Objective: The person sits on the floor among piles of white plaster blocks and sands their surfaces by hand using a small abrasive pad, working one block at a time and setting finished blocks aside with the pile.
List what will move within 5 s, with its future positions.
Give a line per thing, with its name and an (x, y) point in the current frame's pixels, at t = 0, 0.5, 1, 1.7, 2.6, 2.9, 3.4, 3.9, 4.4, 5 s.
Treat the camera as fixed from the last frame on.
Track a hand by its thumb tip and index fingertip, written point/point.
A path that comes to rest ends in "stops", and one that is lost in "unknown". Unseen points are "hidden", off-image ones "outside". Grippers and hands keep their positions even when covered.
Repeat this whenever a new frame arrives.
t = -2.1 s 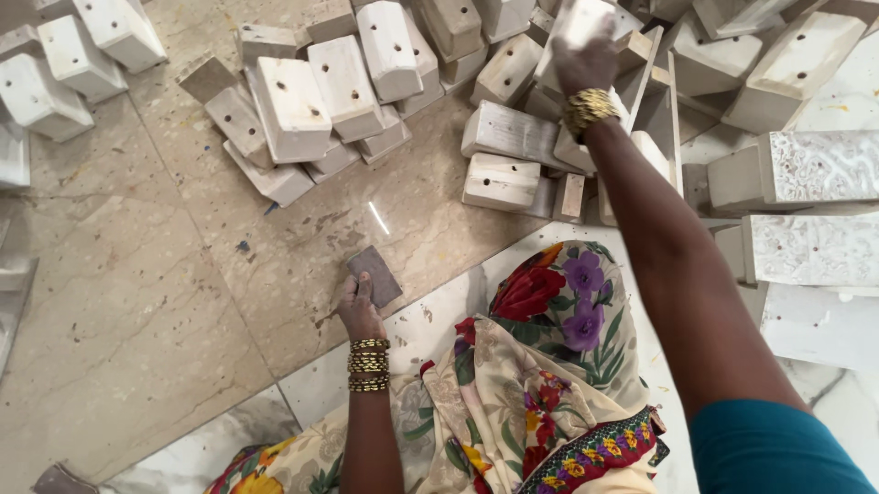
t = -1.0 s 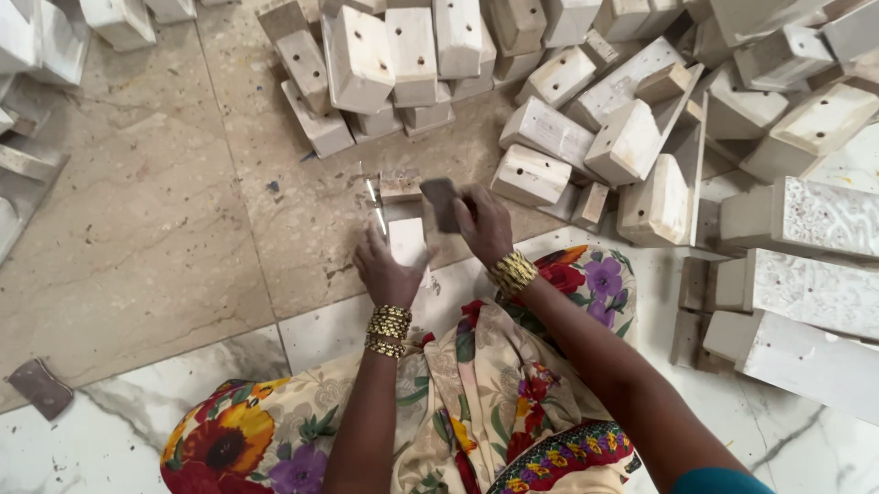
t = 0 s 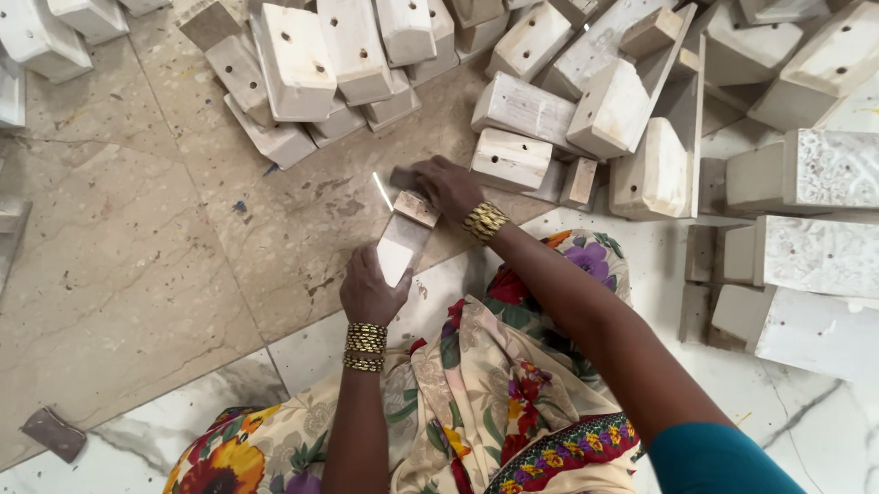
dark abrasive pad: (405, 178) (413, 199) (428, 275) (442, 254) (389, 189) (395, 284) (327, 236) (377, 222) (386, 228) (385, 197)
white bracket block with narrow top: (404, 240) (382, 236) (377, 228) (383, 229) (383, 224) (387, 223) (374, 209) (413, 210) (401, 186) (403, 194)
left hand: (410, 269)/(375, 244) (388, 242)/(359, 229) (396, 240)/(355, 222) (364, 218)/(368, 219) (310, 232)/(353, 198) (305, 233)/(356, 199) (318, 230)/(325, 230) (397, 223)/(397, 211) (376, 249)/(374, 230) (386, 201)/(379, 182)
right hand: (416, 179)/(413, 169) (430, 199)/(425, 192) (427, 251)/(427, 248) (445, 249)/(441, 240) (406, 191)/(391, 188) (411, 293)/(398, 277) (374, 232)/(386, 195) (439, 223)/(442, 188) (451, 197)/(424, 186) (451, 202)/(424, 202)

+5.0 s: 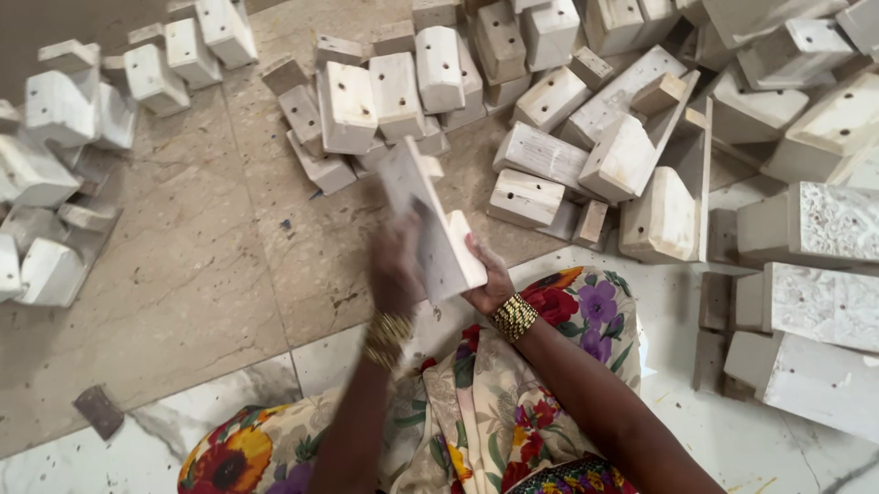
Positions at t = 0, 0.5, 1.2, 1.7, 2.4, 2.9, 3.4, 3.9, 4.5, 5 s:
dark abrasive pad: (415, 226) (377, 189) (412, 266) (418, 268) (415, 267) (426, 258) (379, 261) (418, 266) (446, 243) (430, 240)
white bracket block with narrow top: (430, 224) (422, 240) (361, 56) (363, 75) stops
white bracket block with two holes: (630, 150) (630, 150) (630, 150) (630, 150) (630, 150) (642, 148) (435, 241) (430, 249) (433, 272) (432, 265)
left hand: (416, 231)/(411, 212) (375, 208)/(370, 179) (404, 265)/(409, 276) (410, 267)/(416, 280) (407, 267)/(410, 259) (419, 253)/(425, 262) (370, 261)/(375, 261) (410, 262)/(410, 258) (444, 297)/(406, 250) (449, 284)/(407, 248)
right hand: (475, 238)/(451, 236) (465, 252)/(449, 239) (383, 62)/(405, 20) (544, 144)/(581, 112) (404, 84)/(423, 42) (617, 152)/(693, 117) (447, 253)/(473, 220) (444, 264)/(441, 255) (455, 238)/(464, 245) (425, 248)/(424, 236)

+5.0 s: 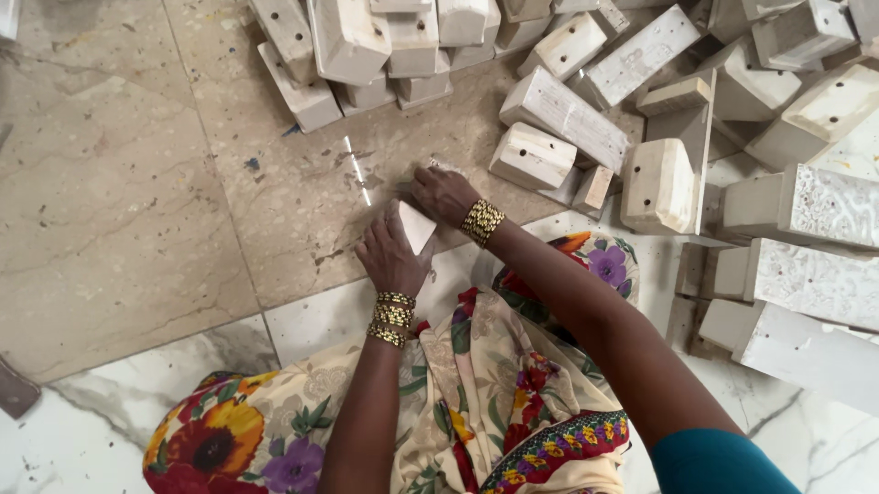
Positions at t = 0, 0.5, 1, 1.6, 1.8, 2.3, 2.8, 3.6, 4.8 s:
dark abrasive pad: (412, 192) (472, 176) (462, 229) (411, 222) (433, 263) (393, 269) (429, 222) (441, 204) (371, 218)
white bracket block with two holes: (416, 220) (402, 225) (393, 217) (390, 218) (392, 205) (408, 216) (399, 217) (378, 238) (376, 250)
left hand: (432, 241)/(391, 200) (404, 253)/(368, 208) (401, 241)/(358, 207) (404, 241)/(351, 204) (407, 230)/(353, 201) (342, 213)/(374, 200) (422, 225)/(361, 203) (402, 259)/(361, 210) (365, 221)/(368, 211)
right hand: (406, 200)/(405, 188) (478, 180)/(484, 178) (464, 219)/(463, 216) (394, 219)/(385, 213) (438, 261)/(438, 254) (393, 294)/(389, 273) (437, 226)/(429, 222) (449, 201)/(450, 198) (389, 212)/(380, 188)

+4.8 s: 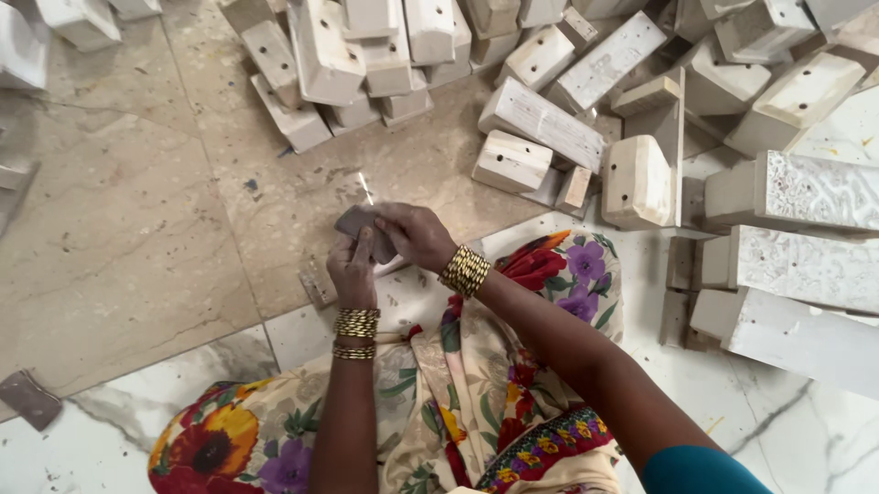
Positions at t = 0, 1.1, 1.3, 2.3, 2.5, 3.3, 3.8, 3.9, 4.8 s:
dark abrasive pad: (364, 231) (385, 222) (403, 225) (344, 235) (374, 237) (466, 220) (460, 210) (471, 202) (341, 233)
white bracket block with two holes: (371, 261) (416, 69) (429, 11) stops
white bracket block with two holes: (522, 165) (522, 165) (522, 165) (428, 225) (426, 224) (407, 229) (401, 230) (394, 229) (393, 227)
left hand: (358, 234)/(361, 225) (384, 220)/(382, 215) (400, 225)/(399, 221) (346, 235)/(340, 226) (379, 239)/(359, 227) (412, 259)/(374, 220) (417, 257)/(371, 229) (416, 254)/(363, 230) (335, 227)/(336, 224)

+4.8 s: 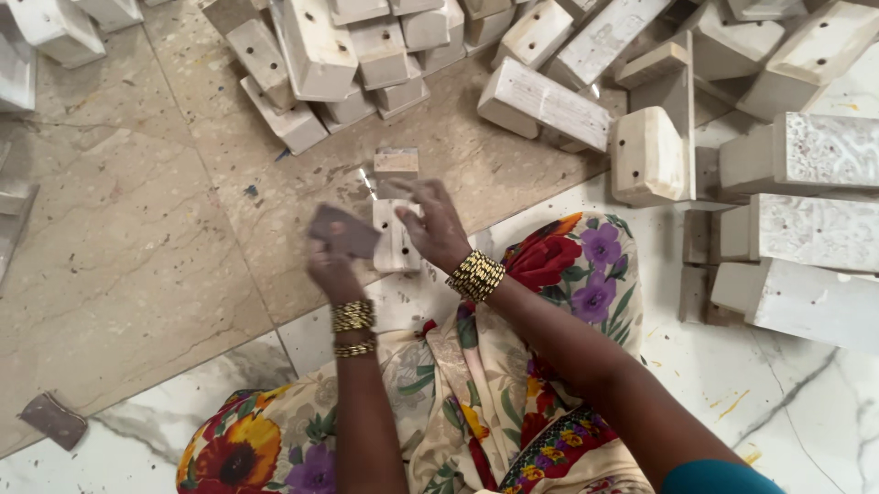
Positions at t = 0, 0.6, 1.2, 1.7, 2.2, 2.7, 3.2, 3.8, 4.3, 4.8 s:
dark abrasive pad: (345, 232) (395, 242) (445, 263) (407, 202) (469, 184) (484, 196) (487, 169) (422, 197) (480, 186) (377, 259)
white bracket block with two holes: (397, 222) (405, 229) (397, 245) (416, 235) (411, 234) (402, 224) (371, 236) (375, 237) (393, 241) (403, 225)
left hand: (338, 227)/(340, 223) (390, 234)/(385, 230) (388, 234)/(362, 228) (436, 260)/(389, 221) (412, 267)/(382, 213) (421, 240)/(388, 188) (428, 189)/(380, 168) (330, 233)/(335, 216) (327, 233)/(358, 235) (350, 237)/(365, 238)
right hand: (402, 219)/(399, 190) (429, 229)/(427, 215) (441, 268)/(437, 258) (407, 219)/(403, 201) (479, 177)/(479, 172) (493, 197)/(490, 193) (490, 163)/(493, 162) (424, 205)/(415, 187) (480, 186)/(480, 178) (393, 271)/(382, 254)

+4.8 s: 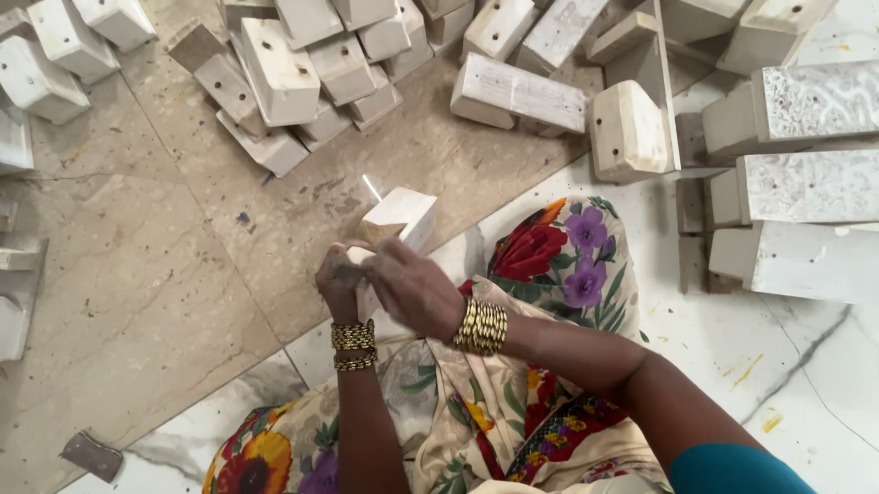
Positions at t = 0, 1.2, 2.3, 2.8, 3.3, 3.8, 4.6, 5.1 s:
dark abrasive pad: (368, 269) (410, 225) (437, 189) (409, 219) (369, 235) (432, 230) (448, 202) (390, 216)
white bracket block with two holes: (394, 231) (354, 234) (403, 207) (376, 201) (388, 191) (394, 184) (394, 188) (400, 186)
left hand: (343, 249)/(358, 248) (303, 272)/(317, 251) (430, 278)/(411, 256) (408, 268)/(360, 245) (417, 259)/(336, 238) (420, 248)/(359, 230) (417, 251)/(367, 234) (414, 259)/(367, 235)
right hand: (386, 279)/(372, 263) (411, 212)/(407, 209) (440, 192)/(441, 187) (420, 225)/(414, 213) (381, 247)/(373, 227) (452, 240)/(446, 229) (443, 209)/(451, 196) (399, 215)/(396, 195)

